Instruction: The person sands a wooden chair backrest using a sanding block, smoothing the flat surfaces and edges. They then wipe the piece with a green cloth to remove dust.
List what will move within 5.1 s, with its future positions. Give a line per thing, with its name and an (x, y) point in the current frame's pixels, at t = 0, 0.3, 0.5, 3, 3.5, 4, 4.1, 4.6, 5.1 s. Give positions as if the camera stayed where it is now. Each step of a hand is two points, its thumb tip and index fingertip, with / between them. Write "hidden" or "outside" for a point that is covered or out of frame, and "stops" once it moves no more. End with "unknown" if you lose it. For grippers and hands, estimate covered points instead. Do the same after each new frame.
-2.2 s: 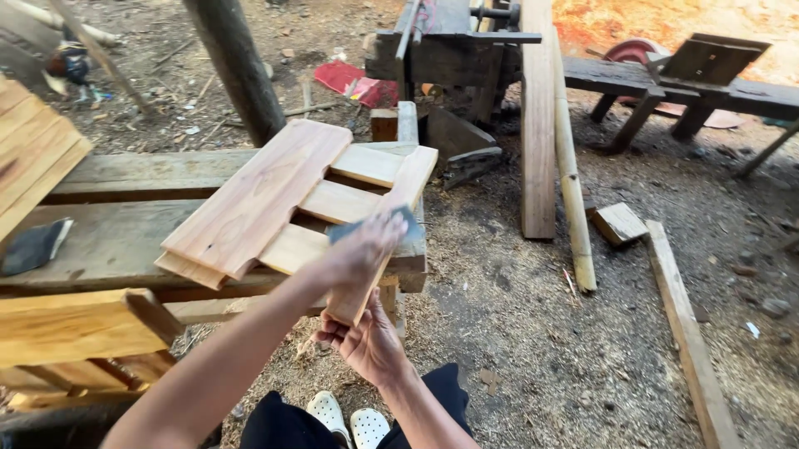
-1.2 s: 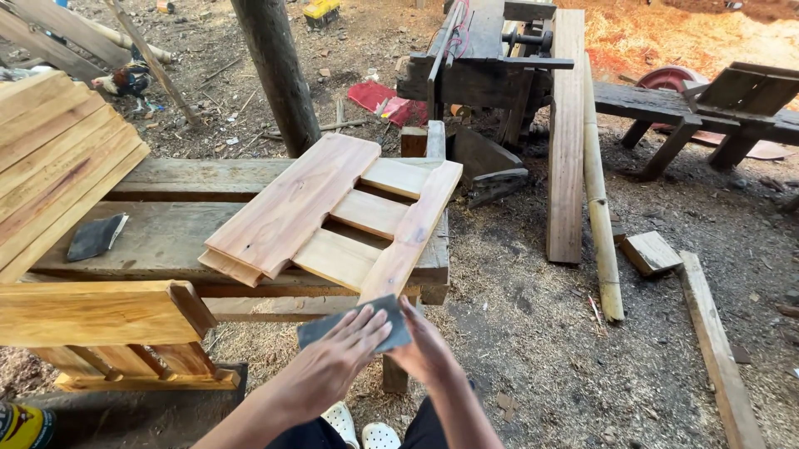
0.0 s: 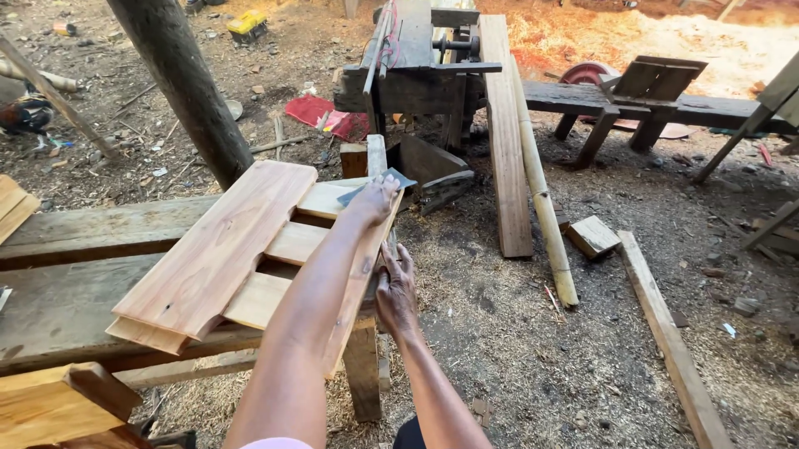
slatted wooden chair backrest: (268, 243) (264, 248) (262, 250) (249, 257) (214, 301) (111, 339) (28, 378) outside outside
dark gray sanding block: (377, 188) (332, 271) (277, 377) outside outside outside outside outside outside
left hand: (389, 197)/(395, 192) (341, 286)/(358, 255) (277, 392)/(308, 358) outside outside/(167, 415) outside outside outside outside
right hand: (386, 272)/(383, 241) (380, 262)/(388, 244) (379, 264)/(391, 246) (266, 269)/(299, 233) (283, 399)/(265, 349) (194, 430)/(126, 393) outside/(33, 425) outside outside

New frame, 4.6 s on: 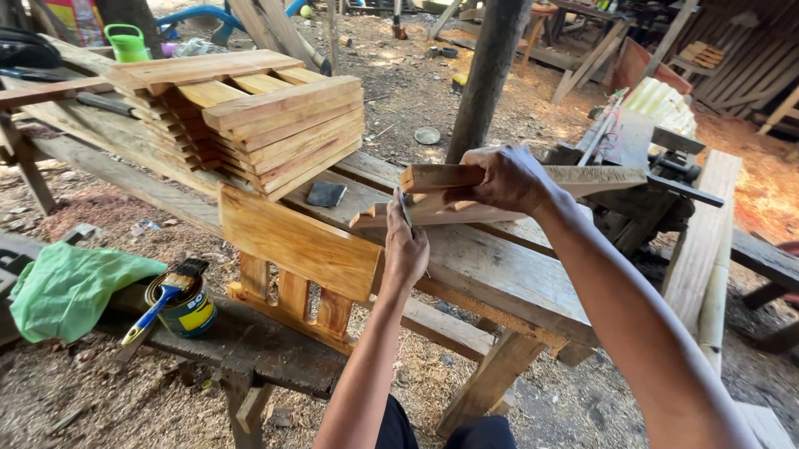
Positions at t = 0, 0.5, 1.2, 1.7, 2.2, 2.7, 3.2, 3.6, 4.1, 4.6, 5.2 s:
slatted wooden chair backrest: (487, 193) (458, 190) (454, 202) (456, 207) (457, 206) (462, 209) (462, 211) (463, 211) (464, 213) (449, 211) (439, 212)
dark gray sanding block: (407, 218) (411, 213) (408, 223) (411, 230) (413, 228) (404, 227) (413, 230) (412, 234) (403, 231) (403, 235) (393, 221)
left hand: (418, 227)/(391, 189) (409, 229)/(398, 186) (405, 231)/(394, 194) (411, 243)/(403, 209) (410, 238)/(395, 196) (410, 241)/(393, 199) (415, 237)/(402, 193) (423, 240)/(402, 200) (410, 235)/(392, 195) (408, 241)/(387, 211) (412, 245)/(409, 219)
right hand: (447, 207)/(465, 180) (432, 199)/(457, 179) (433, 229)/(461, 201) (432, 232)/(457, 205) (435, 231)/(458, 204) (435, 236)/(461, 206) (435, 236)/(460, 208) (434, 239)/(457, 208) (435, 242)/(460, 213) (431, 237)/(460, 212) (429, 239)/(450, 214)

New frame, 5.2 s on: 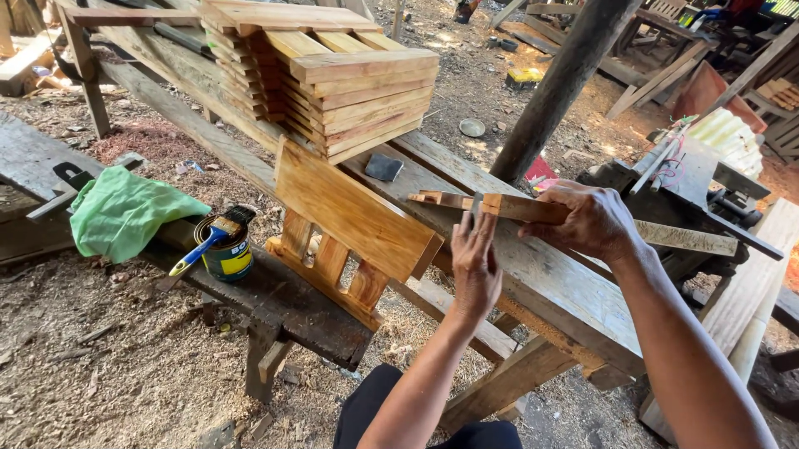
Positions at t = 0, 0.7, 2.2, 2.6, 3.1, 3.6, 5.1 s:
slatted wooden chair backrest: (537, 211) (539, 214) (537, 208) (555, 214) (557, 200) stops
dark gray sanding block: (476, 210) (478, 222) (464, 204) (467, 201) (542, 219) (549, 220) (540, 223)
left hand: (489, 239)/(495, 211) (478, 243)/(485, 204) (468, 211)/(472, 181) (470, 208)/(466, 178) (537, 225)/(542, 194) (542, 229)/(554, 202) (535, 228)/(546, 200)
right hand: (522, 237)/(547, 214) (521, 234)/(547, 215) (514, 228)/(544, 212) (614, 242)/(632, 221) (630, 231)/(648, 214) (600, 224)/(613, 205) (594, 224)/(611, 211)

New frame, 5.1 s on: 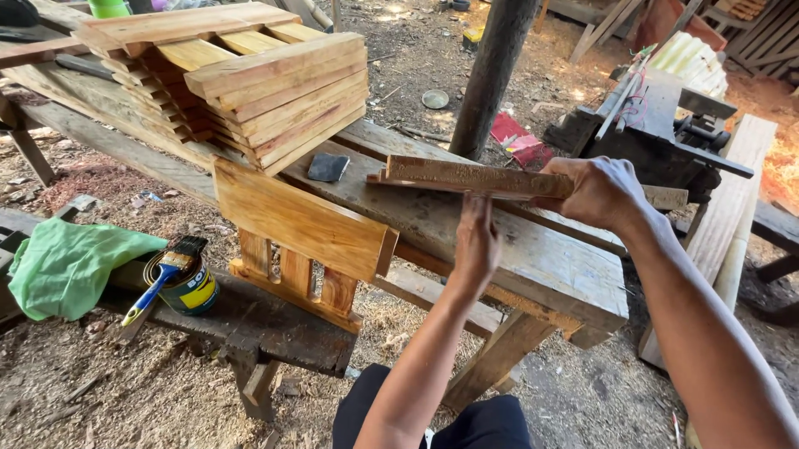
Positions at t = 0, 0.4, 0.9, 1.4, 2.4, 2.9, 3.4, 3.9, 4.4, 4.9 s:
slatted wooden chair backrest: (493, 182) (495, 183) (494, 181) (497, 186) (498, 188) (496, 185) (494, 174) (488, 175) (484, 169) (492, 166)
dark gray sanding block: (482, 210) (473, 202) (486, 209) (472, 209) (463, 207) (478, 207) (523, 233) (527, 218) (531, 217) (524, 211)
left hand: (478, 216)/(484, 185) (468, 207)/(471, 172) (471, 203)/(476, 176) (478, 212)/(465, 186) (467, 213)/(467, 201) (479, 213)/(479, 200) (526, 252)/(526, 215) (530, 223)/(532, 212) (533, 210)/(534, 205) (527, 206)/(529, 212)
right hand: (530, 206)/(546, 188) (535, 207)/(546, 187) (535, 208)/(541, 183) (530, 212)/(543, 189) (533, 214)/(543, 189) (541, 207)/(544, 187) (529, 197)/(531, 162) (517, 201)/(537, 177) (519, 196)/(536, 170) (515, 197)/(536, 170)

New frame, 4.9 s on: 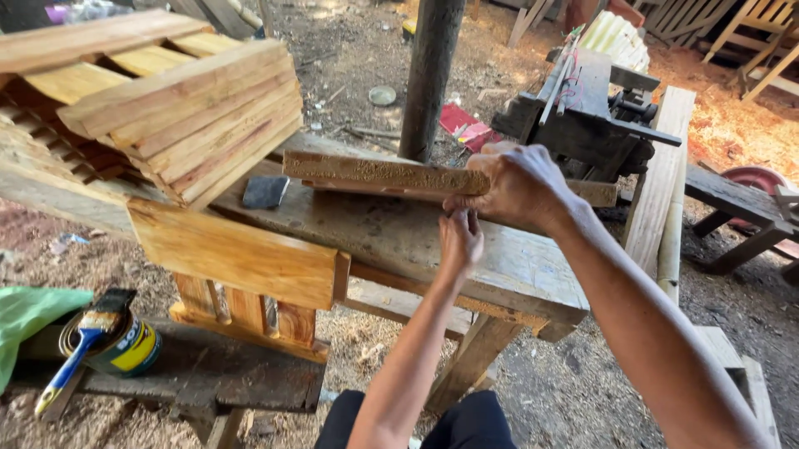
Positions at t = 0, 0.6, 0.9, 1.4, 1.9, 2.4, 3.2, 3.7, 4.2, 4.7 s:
slatted wooden chair backrest: (424, 182) (432, 182) (441, 173) (461, 159) (475, 144) (505, 142) (495, 147) (489, 147) (506, 145) (506, 145)
dark gray sanding block: (469, 220) (476, 224) (432, 255) (445, 239) (441, 213) (439, 172) (439, 204) (437, 198) stops
left hand: (472, 213)/(475, 219) (479, 237)/(478, 211) (444, 254)/(464, 214) (454, 241)/(482, 197) (462, 220)/(478, 193) (448, 186)/(463, 149) (455, 213)/(454, 199) (449, 203)/(454, 192) stops
right hand: (452, 215)/(472, 181) (455, 213)/(480, 174) (435, 172)/(483, 162) (443, 136)/(500, 122) (481, 110)/(546, 110) (499, 69)/(535, 121) (505, 77)/(533, 118) (505, 77)/(531, 112) (517, 85)/(547, 121) (522, 102)/(554, 137)

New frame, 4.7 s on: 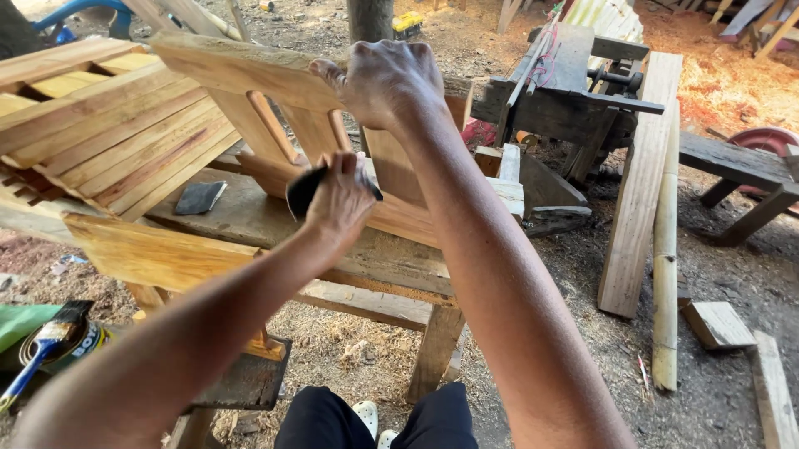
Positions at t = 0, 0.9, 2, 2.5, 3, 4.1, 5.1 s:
slatted wooden chair backrest: (322, 137) (328, 147) (324, 136) (331, 143) (301, 150) (321, 158) (311, 150)
dark gray sanding block: (320, 190) (323, 211) (307, 188) (301, 233) (242, 221) (231, 137) outside
left hand: (333, 201)/(329, 190) (344, 206)/(340, 188) (326, 195)/(335, 167) (331, 240)/(337, 198) (248, 235)/(248, 230) (245, 160)/(256, 135) outside
right hand: (324, 91)/(379, 124) (319, 74)/(376, 106) (315, 84)/(380, 112) (333, 109)/(389, 96) (316, 112)/(385, 93) (330, 120)/(388, 109) (340, 92)/(358, 59)

